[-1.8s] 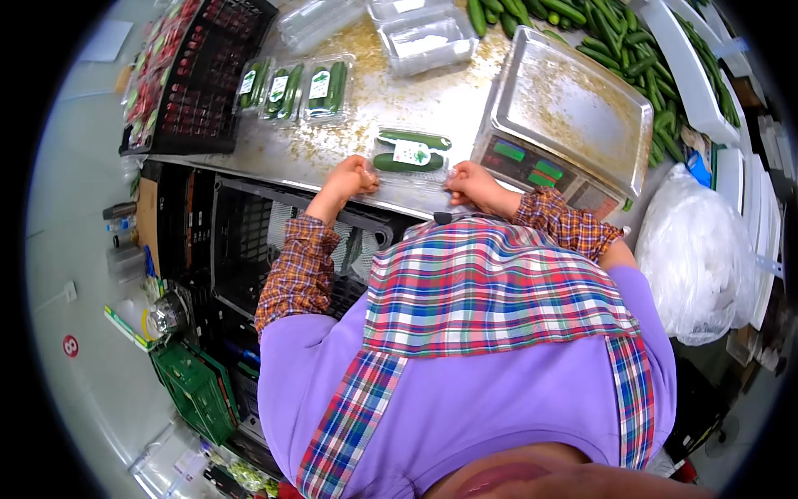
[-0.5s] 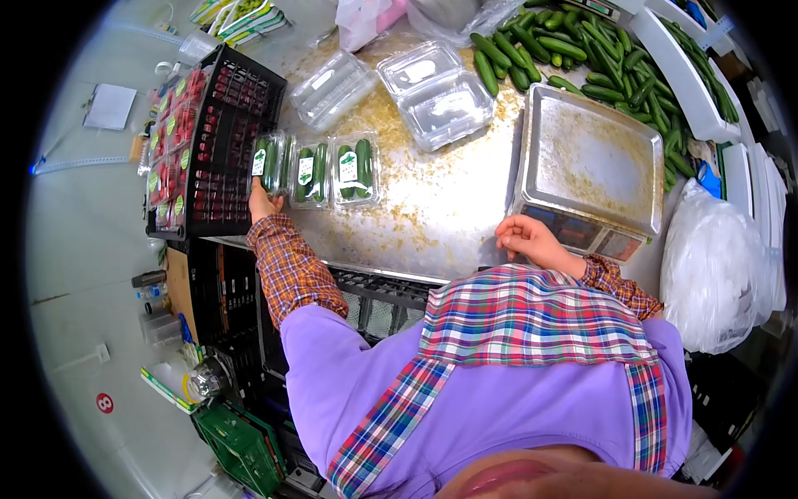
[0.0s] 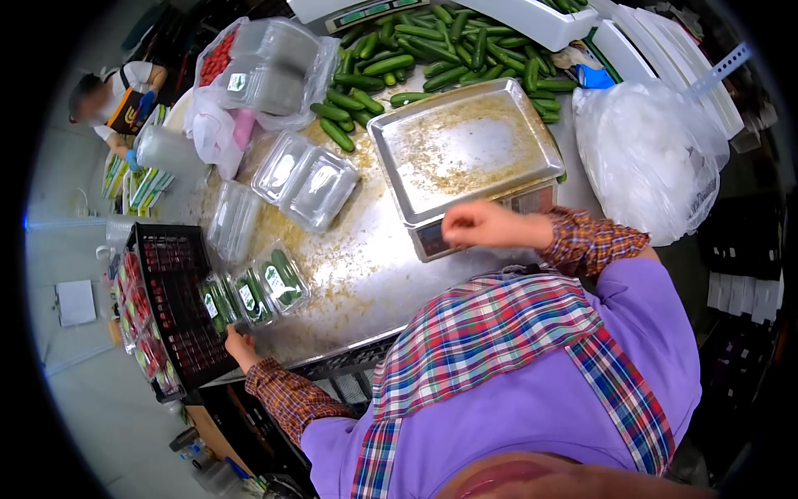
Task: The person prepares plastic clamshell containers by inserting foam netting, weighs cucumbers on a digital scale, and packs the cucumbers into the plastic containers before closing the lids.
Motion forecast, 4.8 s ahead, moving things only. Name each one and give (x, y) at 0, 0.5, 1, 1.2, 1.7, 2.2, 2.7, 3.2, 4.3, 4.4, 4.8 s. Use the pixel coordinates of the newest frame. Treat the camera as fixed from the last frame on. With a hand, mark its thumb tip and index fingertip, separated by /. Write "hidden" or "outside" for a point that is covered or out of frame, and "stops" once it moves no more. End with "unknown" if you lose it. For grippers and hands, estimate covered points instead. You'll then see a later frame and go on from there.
empty clear clamshell container: (304, 181) (300, 177) (295, 181) (295, 182) (253, 168) (276, 193) (287, 183) (195, 221) (342, 275) stops
white foam net sleeve: hidden hidden hidden hidden hidden (653, 135) (336, 224) (328, 212) (403, 284) (404, 287) (413, 361)
left hand: (226, 322)/(234, 327) (319, 205)/(310, 202) (319, 203)/(316, 204) (317, 200)/(316, 202) (228, 187)/(227, 192) (273, 188)/(257, 200) (309, 193)/(301, 199) (220, 243)/(228, 245) (391, 287)/(376, 281) (394, 290)/(382, 285) (388, 358)/(384, 352)
right hand: (449, 238)/(447, 238) (508, 163)/(508, 169) (676, 163)/(672, 161) (675, 155)/(673, 151) (659, 160)/(663, 152) (643, 140)/(640, 122) (352, 217)/(326, 216) (338, 208)/(322, 206) (397, 275)/(374, 253) (404, 279)/(378, 256) (392, 350)/(372, 345)

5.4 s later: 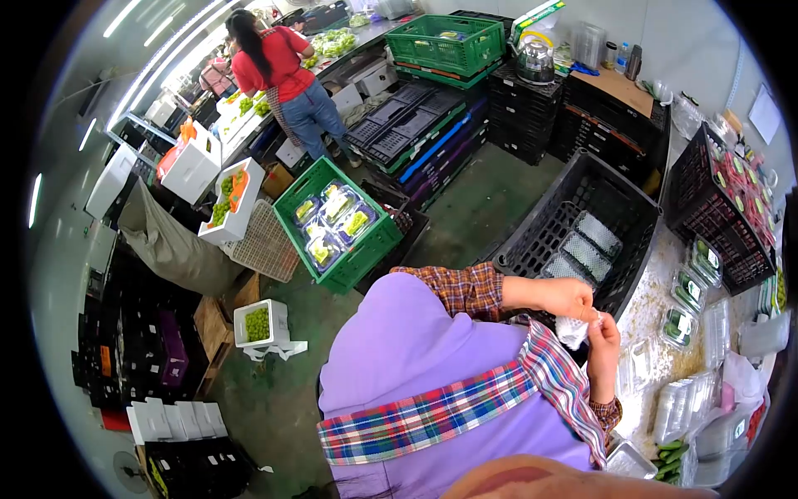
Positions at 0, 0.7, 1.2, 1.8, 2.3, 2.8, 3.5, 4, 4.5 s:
white foam net sleeve: (572, 329) (535, 346) (533, 359) (531, 349) (536, 339) (554, 358) (581, 314) (567, 292) (574, 313)
left hand: (594, 322)/(585, 318) (539, 350)/(536, 363) (531, 380)/(520, 374) (526, 367)/(524, 366) (531, 350)/(528, 349) (551, 361)/(541, 372) (562, 286)/(564, 299) (519, 305)/(524, 289) (530, 315)/(543, 300)
right hand: (594, 321)/(588, 318) (542, 364)/(543, 346) (528, 377)/(521, 372) (525, 367)/(530, 372) (530, 358)/(539, 357) (560, 365)/(552, 370) (608, 342)/(597, 328) (606, 315)/(605, 302) (621, 337)/(626, 325)

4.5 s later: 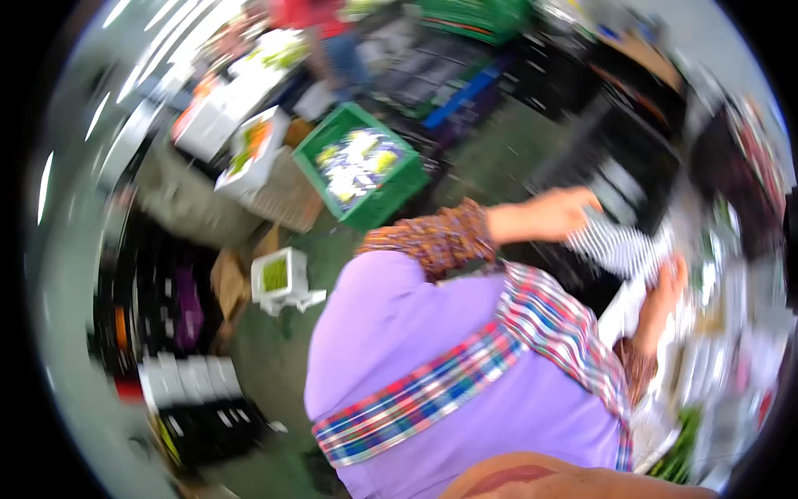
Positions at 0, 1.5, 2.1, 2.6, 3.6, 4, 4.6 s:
empty clear clamshell container: hidden (651, 314) (664, 318) (654, 334) stops
white foam net sleeve: (616, 246) (630, 317) (636, 328) (640, 337) stops
light green cucumber: hidden hidden hidden hidden (702, 468) (692, 453) (667, 445)
left hand: (586, 227)/(597, 214) (649, 310)/(654, 316) (644, 340)/(648, 339) (686, 427)/(688, 420) (696, 477)/(702, 469) (691, 464)/(688, 461) (671, 454)/(665, 453)
right hand: (664, 266)/(668, 256) (649, 336)/(652, 336) (654, 373)/(661, 372) outside (647, 498)/(654, 496) (658, 483)/(669, 484) outside

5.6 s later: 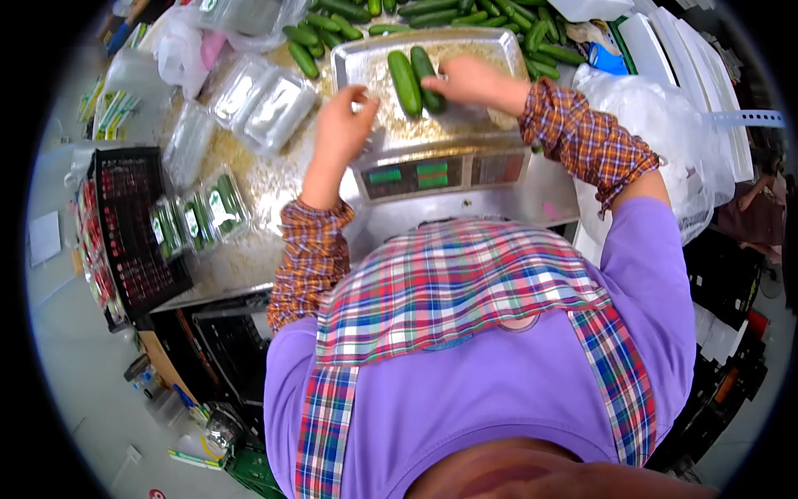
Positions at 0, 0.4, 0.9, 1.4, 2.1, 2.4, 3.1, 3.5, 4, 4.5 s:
dark green cucumber: (426, 79) (435, 85) (451, 67) (466, 13) hidden hidden hidden hidden hidden hidden
slender green cucumber: hidden hidden hidden hidden hidden hidden (427, 60) (390, 86) stops
left hand: (374, 102)/(362, 93) (303, 138)/(297, 129) (342, 134)/(337, 125) (366, 111)/(362, 104) (334, 136)/(331, 133) (340, 130)/(336, 126) (332, 189)/(329, 178) (314, 228)/(313, 216) (294, 231)/(292, 220) (310, 240)/(308, 233)
right hand: (425, 85)/(450, 83) (453, 84)/(455, 71) (443, 81)/(462, 60) (459, 11)/(467, 8) (520, 0)/outside outside (408, 59)/(416, 26) (416, 82)/(415, 54) (470, 90)/(469, 72) (444, 73)/(446, 56)

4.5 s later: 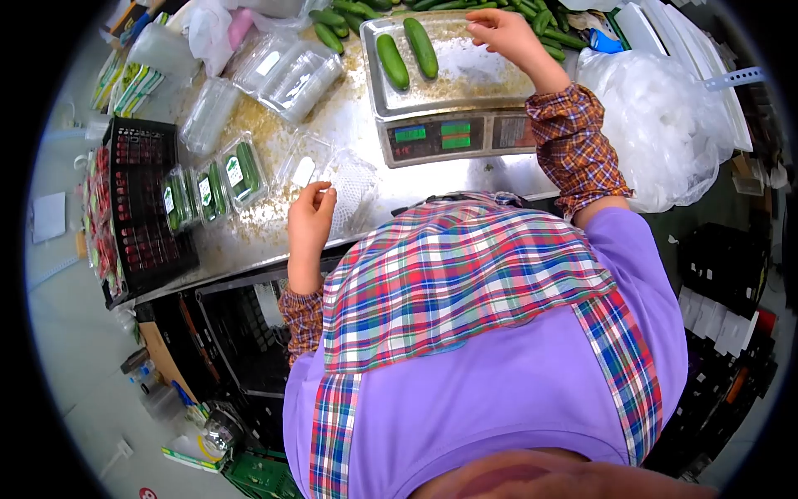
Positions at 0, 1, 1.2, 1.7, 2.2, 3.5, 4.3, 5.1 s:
left hand: (332, 191)/(329, 187) (453, 8)/(448, 6) outside outside outside outside outside outside
right hand: (468, 27)/(468, 18) outside/(627, 1) outside/(614, 1) (611, 4)/(598, 5) (612, 4)/outside outside outside outside

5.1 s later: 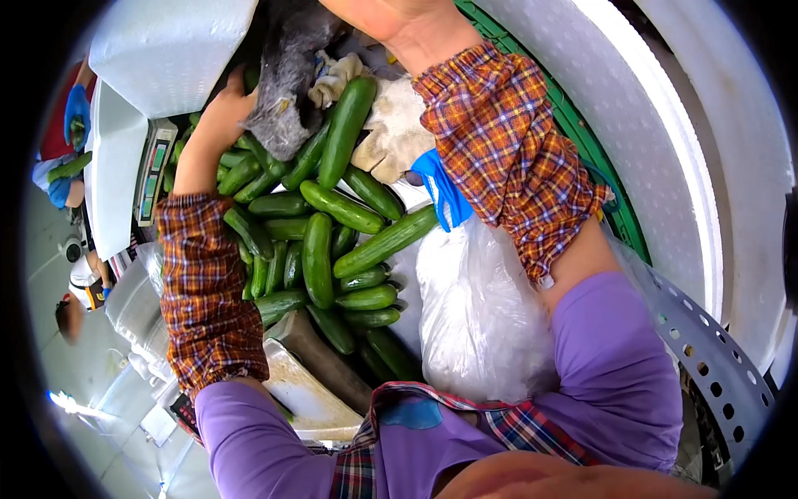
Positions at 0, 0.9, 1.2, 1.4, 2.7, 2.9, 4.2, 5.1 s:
white foam box of cucumbers: (168, 47) (214, 54) (221, 50) (227, 45) (234, 70) stops
gray rag: (284, 87) (270, 194) (281, 198) (275, 208) (230, 270) (213, 288) (372, 282) (372, 282)
small balled-up white cloth: (337, 77) (307, 101) (317, 101) (301, 109) (301, 109) (301, 109) (301, 109) hidden
thick green cucumber: hidden hidden hidden hidden hidden hidden (323, 256) (236, 407)
left hand: (268, 84)/(239, 68) (264, 77)/(234, 94) (299, 77)/(278, 47) (277, 122)/(264, 106) (221, 247)/(209, 222) (202, 265)/(188, 241) (272, 436)/(266, 424) (299, 452)/(294, 441)

